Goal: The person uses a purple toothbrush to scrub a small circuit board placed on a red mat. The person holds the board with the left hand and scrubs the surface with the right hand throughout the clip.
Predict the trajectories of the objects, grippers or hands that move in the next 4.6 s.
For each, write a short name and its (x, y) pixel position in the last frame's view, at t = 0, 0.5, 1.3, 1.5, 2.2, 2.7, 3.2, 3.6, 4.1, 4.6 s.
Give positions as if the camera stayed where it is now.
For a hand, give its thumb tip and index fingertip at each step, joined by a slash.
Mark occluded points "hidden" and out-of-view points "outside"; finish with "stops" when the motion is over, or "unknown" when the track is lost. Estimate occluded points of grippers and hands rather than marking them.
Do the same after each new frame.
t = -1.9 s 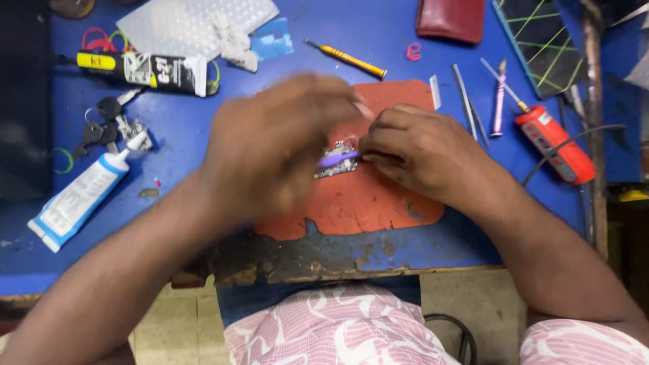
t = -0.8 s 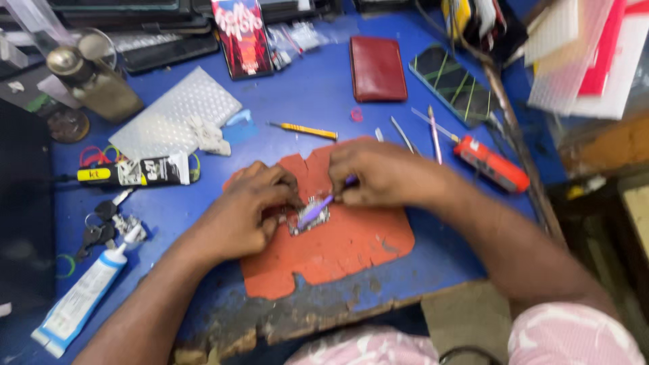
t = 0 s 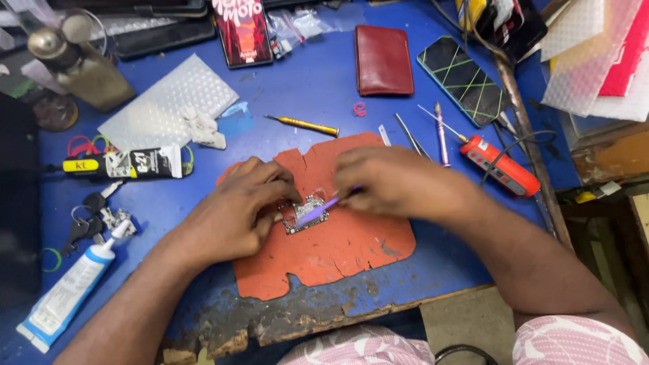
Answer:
purple toothbrush: (330, 204) (319, 202) (337, 193) (333, 200) (341, 207) (308, 230) (338, 196) (327, 201) (333, 194) (317, 207)
right hand: (352, 206)/(348, 195) (349, 205)/(341, 196) (360, 199)/(353, 191) (361, 203)/(352, 194) (363, 212)/(353, 204) (345, 232)/(332, 222) (359, 202)/(351, 194) (356, 204)/(348, 196) (356, 200)/(346, 192) (345, 211)/(338, 203)

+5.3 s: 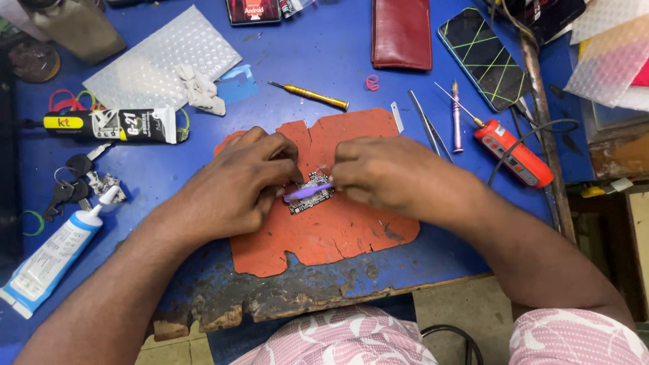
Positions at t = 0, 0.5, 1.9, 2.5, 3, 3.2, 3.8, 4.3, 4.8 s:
purple toothbrush: (320, 188) (345, 169) (341, 173) (347, 170) (328, 180) (329, 181) (346, 172) (326, 190) (334, 186)
right hand: (356, 192)/(350, 184) (366, 177)/(360, 167) (368, 179)/(365, 171) (372, 176)/(365, 171) (361, 185)/(356, 176) (358, 185)/(351, 176) (371, 178)/(363, 171) (359, 195)/(352, 185) (363, 191)/(355, 183)

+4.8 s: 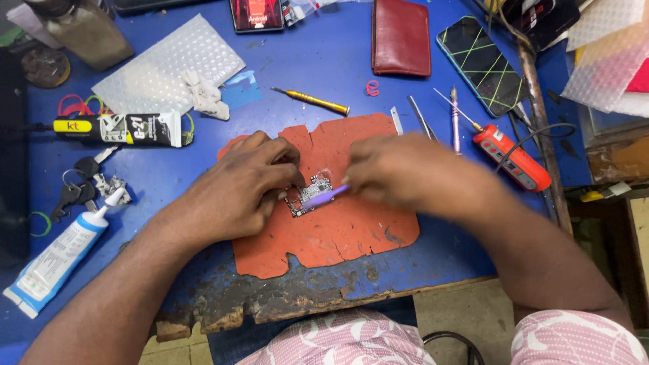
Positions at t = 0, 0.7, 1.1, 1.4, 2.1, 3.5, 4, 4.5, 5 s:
purple toothbrush: (336, 191) (325, 200) (324, 203) (325, 201) (320, 203) (325, 186) (334, 178) (329, 185) (340, 174)
right hand: (364, 195)/(356, 188) (359, 205)/(349, 195) (357, 206)/(352, 197) (356, 205)/(349, 196) (355, 209)/(348, 199) (356, 193)/(347, 181) (360, 184)/(348, 174) (359, 188)/(346, 179) (368, 180)/(355, 172)

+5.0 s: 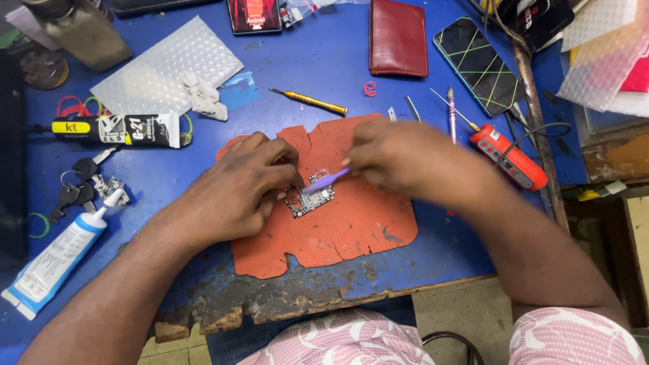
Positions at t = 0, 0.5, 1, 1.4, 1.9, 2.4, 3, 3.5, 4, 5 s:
purple toothbrush: (338, 174) (327, 185) (340, 177) (340, 167) (350, 156) (358, 159) (337, 185) (348, 175) (340, 177) (330, 176)
left hand: (272, 198)/(293, 190) (271, 197)/(293, 190) (272, 197)/(293, 190) (274, 198)/(294, 191) (274, 199)/(294, 193) (281, 200)/(296, 191) (284, 206)/(296, 194) stops
right hand: (365, 181)/(353, 173) (357, 190)/(346, 179) (366, 182)/(353, 173) (362, 172)/(351, 157) (371, 160)/(361, 141) (374, 156)/(368, 140) (359, 170)/(359, 163) (362, 165)/(356, 157) (357, 165)/(359, 158) (352, 163)/(352, 161)

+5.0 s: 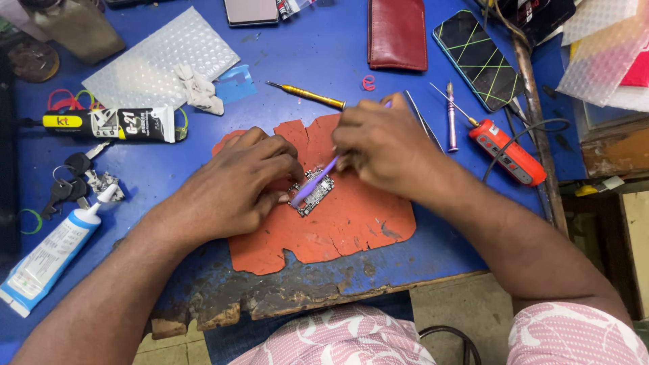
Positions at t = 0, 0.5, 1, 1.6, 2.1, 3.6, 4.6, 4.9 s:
purple toothbrush: (329, 168) (340, 153) (326, 168) (328, 164) (343, 151) (330, 165) (334, 173) (334, 179)
right hand: (351, 156)/(351, 154) (351, 149)/(355, 142) (345, 160)/(349, 156) (352, 153)/(350, 154) (355, 145)/(356, 140) (353, 157)/(351, 156) (357, 164)/(354, 158) (361, 170)/(352, 163)

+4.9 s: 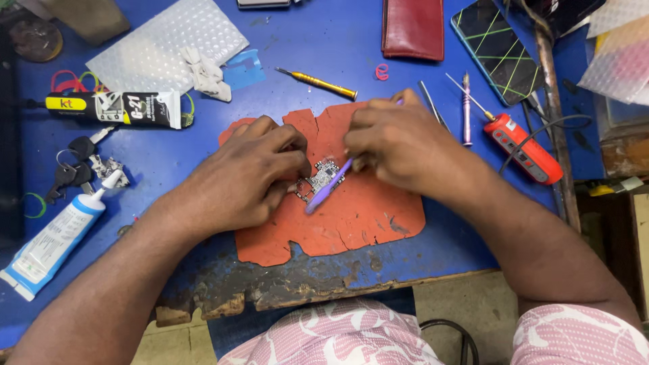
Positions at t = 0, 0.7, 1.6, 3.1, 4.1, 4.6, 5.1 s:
purple toothbrush: (343, 169) (339, 176) (352, 145) (341, 156) (346, 161) (353, 160) (345, 174)
right hand: (371, 161)/(362, 154) (370, 166)/(358, 160) (370, 139)/(365, 135) (368, 147)/(361, 144) (373, 149)/(361, 148) (381, 148)/(369, 146) (373, 162)/(362, 161)

